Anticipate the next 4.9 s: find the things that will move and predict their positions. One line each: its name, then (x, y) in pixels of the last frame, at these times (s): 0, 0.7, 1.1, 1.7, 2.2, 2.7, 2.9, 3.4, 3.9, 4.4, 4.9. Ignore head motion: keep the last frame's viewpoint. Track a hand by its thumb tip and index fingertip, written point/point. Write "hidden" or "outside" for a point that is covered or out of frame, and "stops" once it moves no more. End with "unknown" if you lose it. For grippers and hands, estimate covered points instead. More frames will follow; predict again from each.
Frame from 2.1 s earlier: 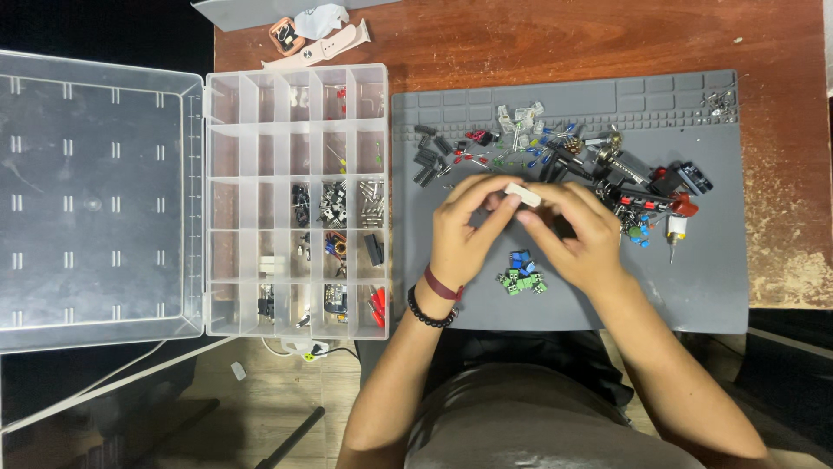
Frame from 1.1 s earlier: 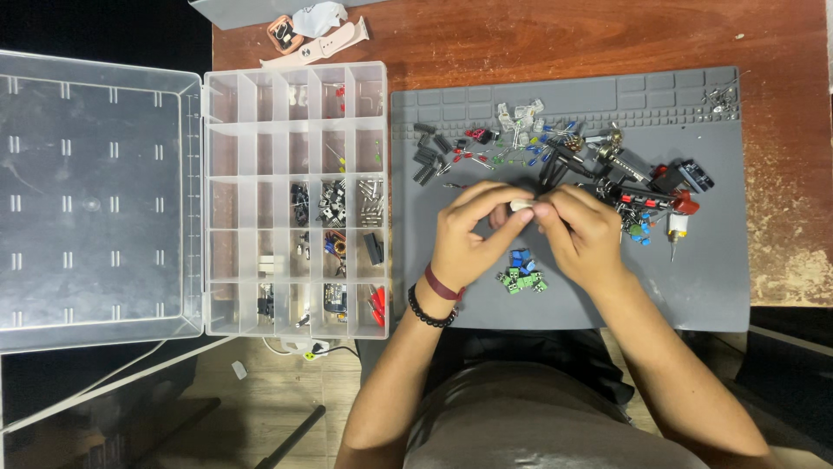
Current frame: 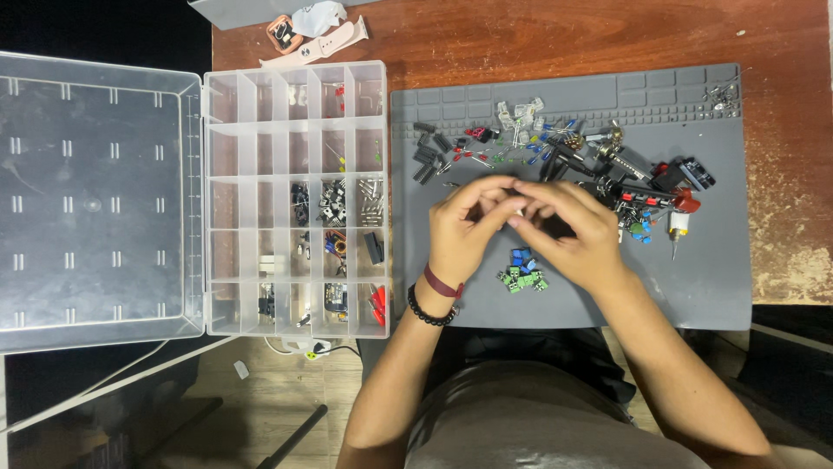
white rectangular ceramic resistor: (519, 211) (531, 192) (530, 196) (521, 209) (525, 199) (525, 196) (528, 192) (520, 201) (522, 198) (531, 185) (543, 188)
left hand: (520, 202)/(515, 182) (517, 196)/(529, 182) (526, 206)/(523, 183) (510, 194)/(516, 200) (525, 207)/(527, 187) (501, 190)/(514, 196) (512, 195)/(519, 185) (529, 208)/(532, 187) (523, 206)/(526, 180) (522, 202)/(524, 172) (527, 205)/(533, 175)
right hand: (512, 213)/(517, 189) (530, 197)/(539, 176) (537, 197)/(540, 189) (526, 204)/(527, 186) (536, 198)/(530, 192) (527, 201)/(527, 186) (537, 197)/(533, 188) (538, 197)/(535, 212) (531, 199)/(528, 188) (539, 193)/(536, 161) (533, 197)/(550, 178)

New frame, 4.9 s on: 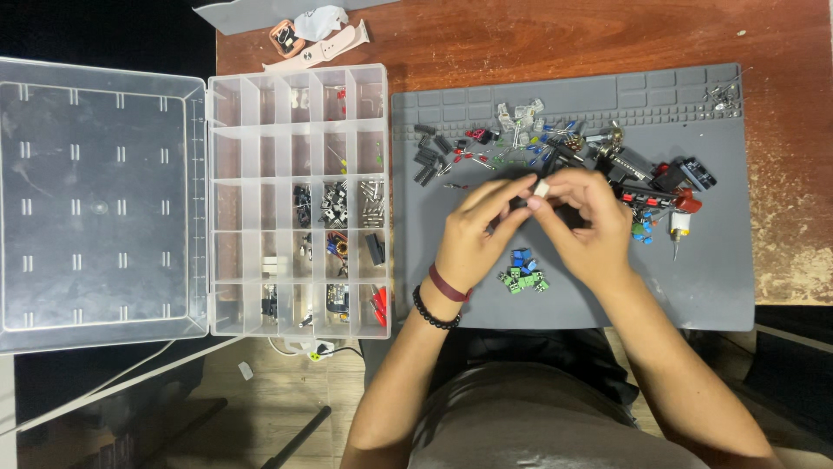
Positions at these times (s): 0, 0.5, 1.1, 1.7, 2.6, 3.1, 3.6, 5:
white rectangular ceramic resistor: (541, 189) (542, 191) (530, 191) (528, 191) (532, 197) (530, 198) (524, 203) (547, 198)
left hand: (526, 206)/(531, 176) (523, 202)/(533, 185) (520, 198)/(524, 186) (527, 205)/(519, 192) (525, 209)/(530, 184) (529, 206)/(531, 186) (529, 210)/(520, 172) (522, 206)/(529, 185)
right hand: (532, 198)/(548, 178) (537, 200)/(560, 175) (546, 192)/(548, 184) (528, 195)/(531, 184) (532, 194)/(527, 184) (542, 193)/(540, 186) (520, 208)/(517, 186) (530, 202)/(543, 189)

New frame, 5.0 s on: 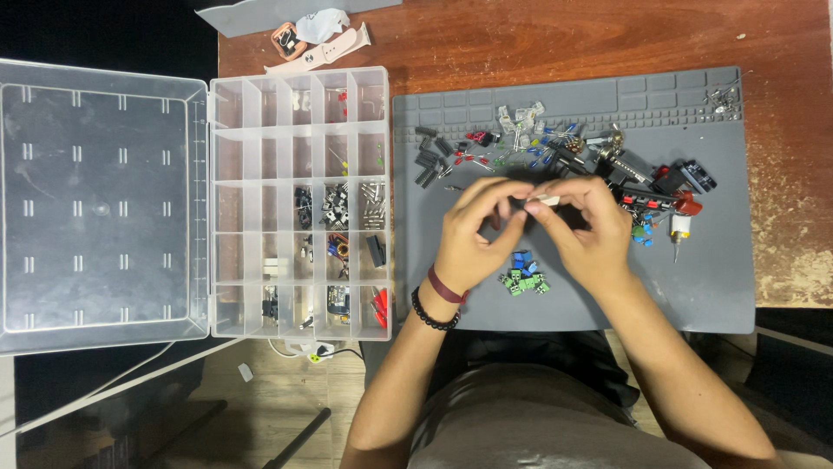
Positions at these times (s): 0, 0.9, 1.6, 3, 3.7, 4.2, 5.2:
white rectangular ceramic resistor: (548, 201) (526, 208) (528, 207) (523, 197) (527, 206) (305, 253) (274, 258)
left hand: (523, 208)/(530, 188) (518, 201)/(521, 181) (518, 198)/(519, 198) (497, 195)/(521, 184) (529, 212)/(535, 194) (301, 265)/(288, 260) (278, 261)/(269, 246)
right hand: (531, 204)/(544, 191) (530, 203)/(522, 190) (520, 209)/(523, 196) (524, 201)/(515, 185) (536, 204)/(531, 216) (524, 204)/(530, 226) (528, 302)/(530, 283)

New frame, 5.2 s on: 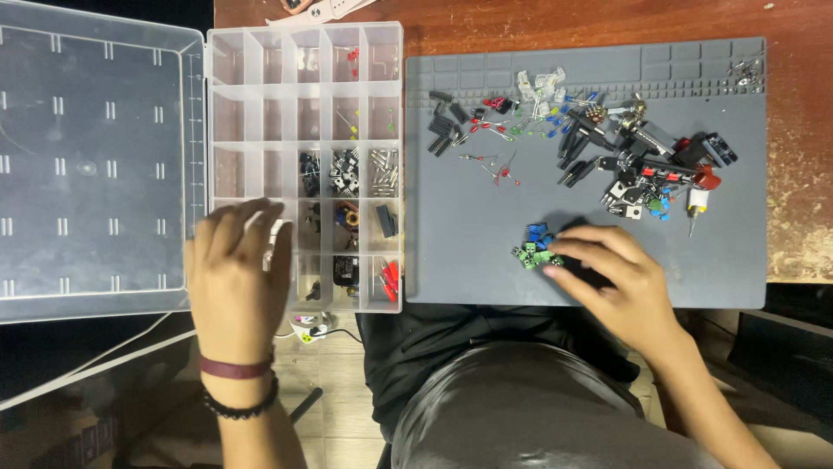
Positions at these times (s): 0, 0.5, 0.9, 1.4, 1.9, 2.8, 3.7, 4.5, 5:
small black electronic component: hidden hidden hidden hidden (637, 183) (614, 189) (537, 200) (693, 87) (787, 85)
left hand: (286, 223)/(278, 207) (537, 209)/(545, 200) (526, 194)/(535, 190) (527, 193)/(536, 190) (525, 197)/(535, 196) (541, 213)/(541, 188) (540, 205)/(536, 197) (687, 258)/(697, 251) (613, 218)/(625, 211)
right hand: (547, 271)/(551, 251) (663, 211)/(666, 198) (645, 206)/(652, 181) (641, 196)/(647, 173) (640, 192)/(646, 180) (623, 198)/(620, 183) (538, 204)/(534, 211) (704, 82)/(675, 94) (804, 82)/(766, 88)

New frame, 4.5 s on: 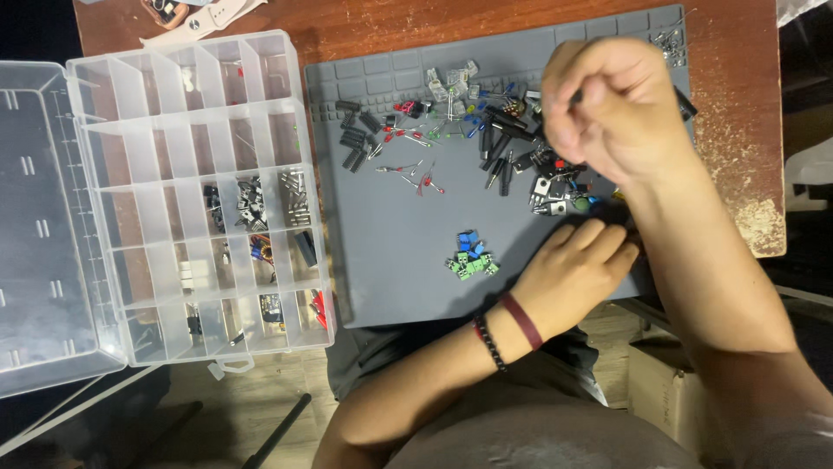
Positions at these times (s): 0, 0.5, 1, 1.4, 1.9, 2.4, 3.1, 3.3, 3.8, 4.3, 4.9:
small black electronic component: (577, 98) (678, 84) (469, 185) (445, 211) (418, 222) (417, 238) (399, 233) (406, 240) (190, 273) hidden hidden
left hand: (617, 258)/(627, 250) (537, 226)/(548, 217) (439, 231)/(436, 213) (438, 228)/(438, 212) (412, 226)/(418, 229) (396, 256)/(397, 242) (383, 248)/(383, 232) (388, 261)/(389, 245) (194, 276)/(176, 274) (226, 273)/(221, 254) (422, 272)/(428, 257)
right hand: (584, 93)/(561, 104) (692, 82)/(661, 86) (476, 183)/(472, 180) (454, 207)/(453, 219) (430, 231)/(423, 215) (430, 235)/(426, 235) (416, 236)/(416, 227) (419, 238)/(415, 240) (497, 226)/(492, 230) (566, 206)/(568, 198) (567, 189)/(571, 182)

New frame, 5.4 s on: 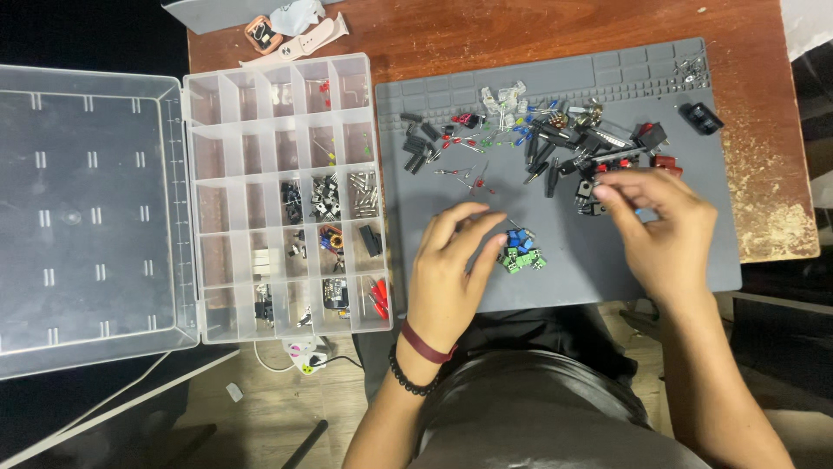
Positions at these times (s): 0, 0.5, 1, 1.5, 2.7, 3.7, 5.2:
small black component with metal leads: (596, 182) (485, 227) (462, 224) (461, 213) (474, 222) (469, 225) (465, 233)
left hand: (499, 236)/(502, 216) (477, 236)/(485, 217) (445, 229)/(453, 215) (445, 222)/(449, 209) (462, 236)/(467, 219) (456, 234)/(444, 206) (460, 242)/(455, 214)
right hand: (600, 189)/(603, 182) (490, 226)/(489, 224) (481, 225)/(470, 217) (477, 204)/(475, 195) (480, 221)/(474, 227) stops

